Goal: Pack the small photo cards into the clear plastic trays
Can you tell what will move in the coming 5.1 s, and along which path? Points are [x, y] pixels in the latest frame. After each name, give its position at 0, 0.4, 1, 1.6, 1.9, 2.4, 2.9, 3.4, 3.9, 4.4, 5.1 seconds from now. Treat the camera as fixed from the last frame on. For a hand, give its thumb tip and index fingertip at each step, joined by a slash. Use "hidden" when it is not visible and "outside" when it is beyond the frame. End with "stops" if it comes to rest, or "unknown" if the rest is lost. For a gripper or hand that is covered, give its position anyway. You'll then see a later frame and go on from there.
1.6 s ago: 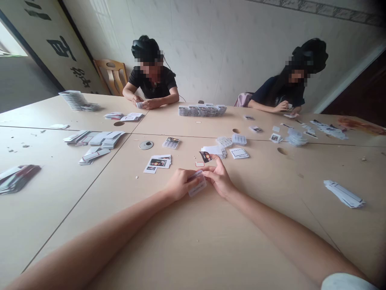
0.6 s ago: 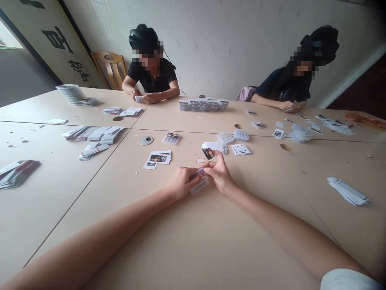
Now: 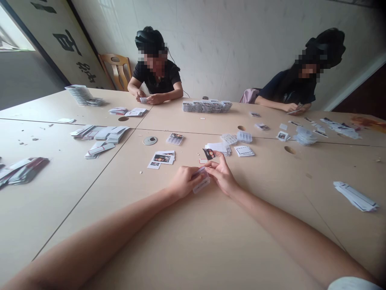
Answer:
small dark photo card: [209, 154] [208, 155] [208, 153] [207, 153] [207, 154] [209, 152] [208, 152] [209, 154] [217, 156] [218, 158] [215, 160]

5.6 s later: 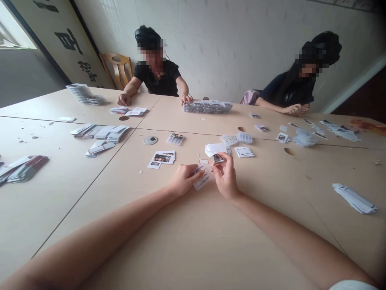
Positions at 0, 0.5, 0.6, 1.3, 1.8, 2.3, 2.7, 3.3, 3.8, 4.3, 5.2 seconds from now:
clear plastic tray: [203, 177] [198, 167] [198, 165] [202, 170] stops
left hand: [205, 171]/[192, 179] [200, 161]/[200, 168] [200, 162]/[202, 166] [204, 168]/[197, 172] stops

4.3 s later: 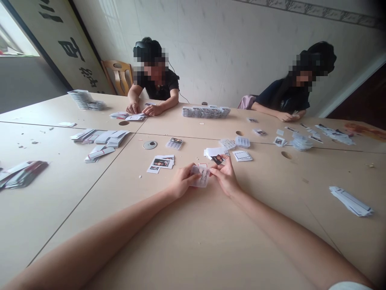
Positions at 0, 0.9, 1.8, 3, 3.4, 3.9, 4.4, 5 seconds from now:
small dark photo card: [218, 160] [217, 160] [216, 161] [207, 158] [210, 158] stops
left hand: [201, 174]/[196, 176] [201, 174]/[195, 177] [201, 175]/[196, 177] [205, 177]/[200, 167] [200, 171]/[199, 170] [201, 173]/[202, 172] [201, 173]/[201, 173] [201, 173]/[200, 176]
right hand: [211, 169]/[219, 158] [211, 169]/[218, 159] [211, 168]/[218, 159] [207, 176]/[211, 156] [206, 177]/[213, 157] [206, 179]/[212, 159] stops

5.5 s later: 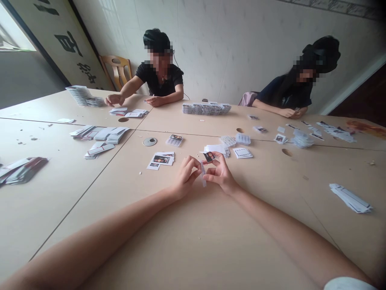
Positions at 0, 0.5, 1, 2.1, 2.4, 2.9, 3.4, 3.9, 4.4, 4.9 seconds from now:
clear plastic tray: [203, 174] [203, 174] [203, 174] [204, 174] [203, 174] [203, 176] [203, 176] [203, 176] [205, 172] [212, 166]
small dark photo card: [209, 156] [209, 156] [209, 156] [208, 156] [208, 156] [207, 157] [207, 157] [207, 157] [209, 155] [222, 152]
left hand: [200, 169]/[200, 172] [199, 167]/[198, 172] [198, 167]/[198, 171] [194, 162]/[198, 167] [190, 161]/[192, 169] [193, 163]/[197, 167] [196, 167]/[196, 169] [197, 166]/[195, 167] [194, 162]/[194, 167] [193, 162]/[187, 175]
right hand: [205, 177]/[211, 156] [204, 177]/[211, 156] [205, 176]/[212, 156] [210, 168]/[211, 155] [209, 169]/[211, 155] [209, 169]/[209, 155] [209, 169]/[210, 155] [209, 169]/[210, 155] [213, 165]/[211, 154] [220, 158]/[224, 152]

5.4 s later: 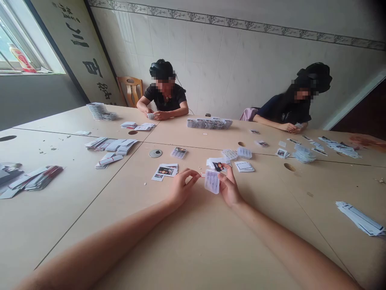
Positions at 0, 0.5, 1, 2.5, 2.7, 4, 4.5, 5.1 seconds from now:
clear plastic tray: [212, 181] [207, 188] [204, 193] [204, 194] [204, 195] [205, 188] stops
small dark photo card: [219, 166] [211, 170] [208, 171] [208, 170] [211, 172] [214, 168] [215, 172] [215, 174]
left hand: [198, 174]/[200, 178] [205, 181]/[202, 186] [205, 182]/[201, 188] [207, 183]/[200, 188] [208, 183]/[200, 188] [208, 185]/[206, 185] [208, 186]/[208, 187] [207, 187]/[208, 187]
right hand: [218, 174]/[220, 166] [211, 185]/[214, 168] [210, 190]/[211, 170] [209, 192]/[211, 170] [210, 192]/[213, 169] [212, 179]/[216, 166] [211, 181]/[217, 170] [211, 181]/[217, 171]

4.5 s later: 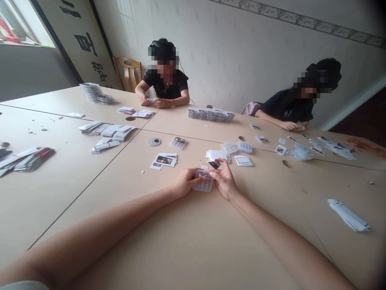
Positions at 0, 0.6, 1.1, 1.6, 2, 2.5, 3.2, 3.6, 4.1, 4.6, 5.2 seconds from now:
left hand: [207, 178]/[206, 178] [206, 178]/[207, 178] [207, 179]/[206, 180] [207, 181]/[205, 183] [205, 174]/[200, 165] [205, 177]/[199, 179] [206, 180]/[203, 182] [207, 181]/[204, 183] [206, 179]/[201, 183] stops

